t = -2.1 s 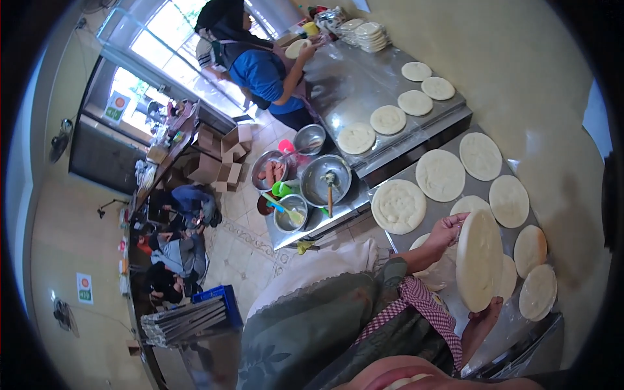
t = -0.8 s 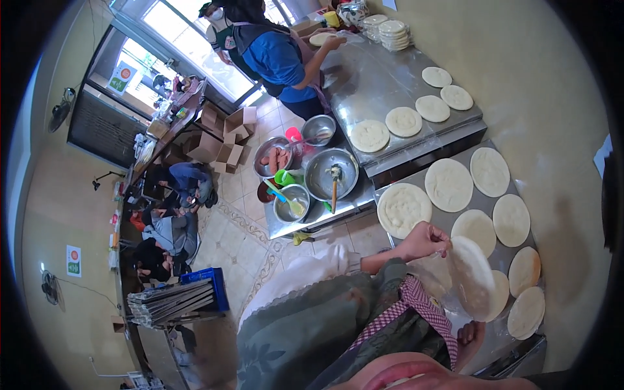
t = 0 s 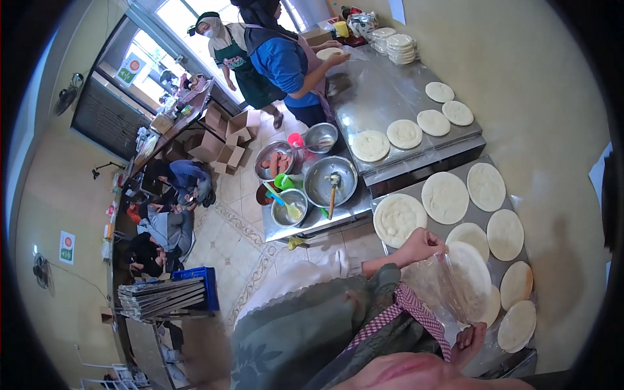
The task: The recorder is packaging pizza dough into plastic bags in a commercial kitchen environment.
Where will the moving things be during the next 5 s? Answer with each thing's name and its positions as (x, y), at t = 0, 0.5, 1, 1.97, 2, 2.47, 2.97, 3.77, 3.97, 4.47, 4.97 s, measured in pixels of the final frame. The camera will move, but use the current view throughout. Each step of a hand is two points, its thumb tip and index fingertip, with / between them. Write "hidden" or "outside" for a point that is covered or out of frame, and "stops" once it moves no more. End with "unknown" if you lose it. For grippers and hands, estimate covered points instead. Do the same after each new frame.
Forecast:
round pizza dough base: (468, 283) (438, 288) (444, 286) (495, 339) (500, 336) (463, 275) (456, 310) (439, 389) outside outside (443, 386)
clear plastic bag: (457, 288) (442, 290) (451, 288) (502, 334) (506, 332) (470, 286) (453, 313) (436, 387) outside outside (441, 383)
left hand: (443, 250)/(441, 256) (441, 246)/(441, 251) (438, 246)/(439, 249) (414, 248)/(418, 247) (415, 251)/(420, 250) (427, 262)/(432, 270) (434, 289)/(437, 280) (466, 331)/(457, 332) (466, 327)/(456, 328) (465, 327)/(459, 330) (464, 304)/(469, 309)
right hand: (480, 324)/(475, 331) (486, 313)/(481, 324) (501, 307)/(494, 308) (532, 304)/(533, 289) (530, 312)/(532, 295) (506, 327)/(503, 314) (467, 343)/(468, 340) outside outside outside outside

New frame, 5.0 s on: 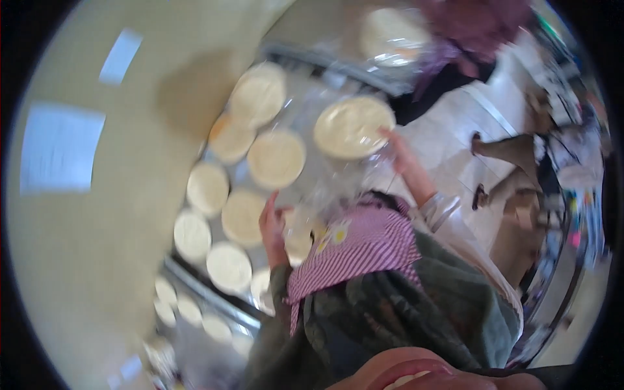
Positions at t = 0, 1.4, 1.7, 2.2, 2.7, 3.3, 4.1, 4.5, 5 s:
round pizza dough base: (353, 128) (260, 101) stops
clear plastic bag: (353, 135) (265, 103) stops
clear plastic bag: hidden (252, 259) (235, 258) (254, 249) (270, 203) (261, 191) (260, 180) (258, 170) (271, 179)
left hand: (276, 208)/(275, 195) (234, 309)/(227, 288) (252, 278)/(246, 263) (250, 283)/(255, 276) (249, 243)/(254, 218) (261, 219)/(237, 213) (239, 229)/(246, 214) (269, 207)/(232, 197) (271, 203)/(255, 199)
right hand: (381, 129)/(372, 129) (256, 224)/(257, 224) (238, 229)/(241, 229) (241, 196)/(241, 202) (246, 153)/(244, 160) (258, 136)/(255, 144) (274, 123)/(275, 128) (269, 141)/(271, 146) (275, 152)/(279, 155)

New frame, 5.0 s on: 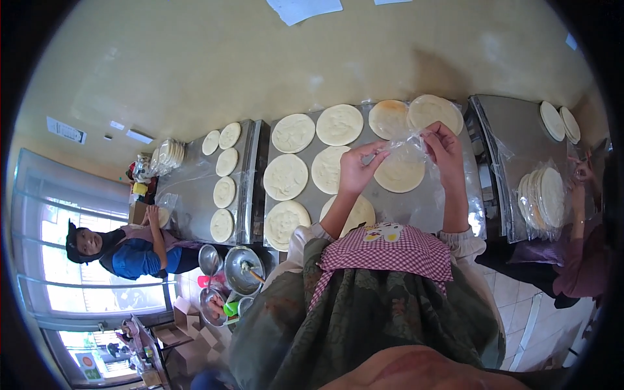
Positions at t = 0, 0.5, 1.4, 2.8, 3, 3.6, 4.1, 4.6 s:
clear plastic bag: (405, 144) (390, 164) (387, 165) (390, 174) (395, 183) (396, 178) (405, 171) (388, 171)
left hand: (386, 156)/(382, 144) (357, 171)/(358, 169) (358, 185)/(346, 159) (378, 173)/(389, 173) (383, 179)/(387, 176) (359, 173)/(364, 171) (362, 178)/(380, 181) (336, 177)/(340, 176)
right hand: (425, 134)/(425, 138) (419, 142)/(421, 146) (410, 149)/(409, 149) (395, 176)/(401, 172) (399, 175)/(402, 172) (422, 156)/(421, 157) (427, 158)/(414, 151) (453, 154)/(440, 148)

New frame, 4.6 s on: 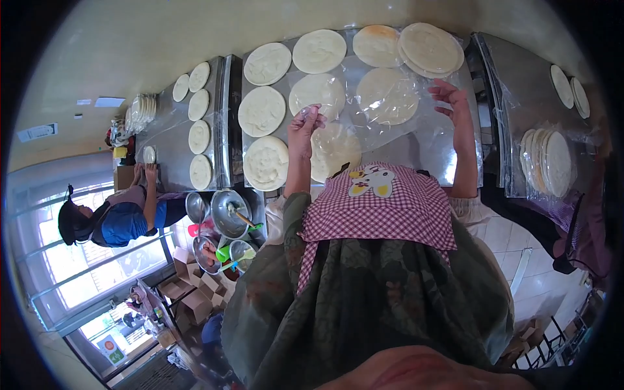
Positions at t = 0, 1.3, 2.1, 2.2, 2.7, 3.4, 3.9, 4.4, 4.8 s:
clear plastic bag: (375, 102) (349, 135) (334, 125) (335, 123) (347, 117) (330, 138) (295, 147) (234, 165) (249, 132)
round pizza dough base: (333, 152) (333, 152) (333, 152) (333, 152) (333, 152) (333, 152) (333, 152) (337, 153) (358, 137)
left hand: (315, 109)/(319, 108) (304, 134)/(306, 132) (284, 136)/(287, 135) (290, 135)/(292, 136) (294, 132)/(294, 127) (319, 129)/(317, 117) (268, 149)/(264, 138) (210, 167)/(206, 158) (214, 122)/(210, 114)
right hand: (455, 91)/(439, 81) (401, 100)/(397, 82) (384, 96)/(378, 96) (387, 95)/(383, 98) (396, 96)/(392, 96) (336, 139)/(328, 119) (322, 131)/(317, 125) (355, 152)/(366, 143) (377, 141)/(383, 134)

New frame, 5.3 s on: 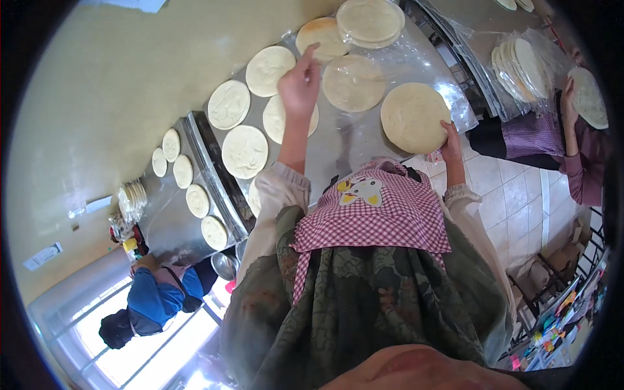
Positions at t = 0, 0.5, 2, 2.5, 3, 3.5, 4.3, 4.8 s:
clear plastic bag: (356, 68) (346, 57) (357, 110) (358, 124) (358, 128) (364, 132) (360, 124) (355, 124)
left hand: (311, 64)/(310, 48) (287, 85)/(276, 75) (315, 120)/(318, 113) (331, 137)/(316, 125) (336, 160)/(350, 141) (347, 169)/(355, 146) (351, 165)/(355, 147) (359, 150)/(355, 133)
right hand: (442, 123)/(441, 117) (432, 100)/(429, 92) (416, 111)/(428, 99) (383, 84)/(381, 86) (351, 88)/(357, 82) (360, 118)/(357, 108) (395, 119)/(402, 104) (427, 134)/(445, 128)

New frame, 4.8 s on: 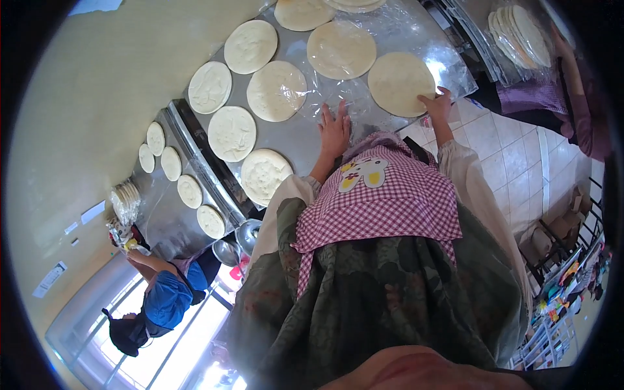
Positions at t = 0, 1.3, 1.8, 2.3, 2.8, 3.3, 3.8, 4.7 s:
clear plastic bag: (341, 93) (340, 88) (341, 87) (341, 88) (336, 78) (343, 86) (357, 91) (361, 87)
round pizza dough base: (402, 84) (403, 84) (398, 85) (413, 85) (392, 110) (377, 117) (377, 115) (376, 105)
left hand: (349, 119)/(342, 102) (333, 106)/(335, 96) (336, 109)/(336, 98) (340, 108)/(338, 94) (349, 105)/(345, 91) (357, 116)/(355, 99) (344, 131)/(330, 121) (359, 135)/(361, 142)
right hand: (419, 98)/(438, 91) (374, 88)/(377, 90) (417, 90)/(441, 79) (433, 93)/(440, 89) (420, 115)/(422, 105) (400, 119)/(403, 112) (396, 87)/(399, 81) (409, 96)/(410, 99)

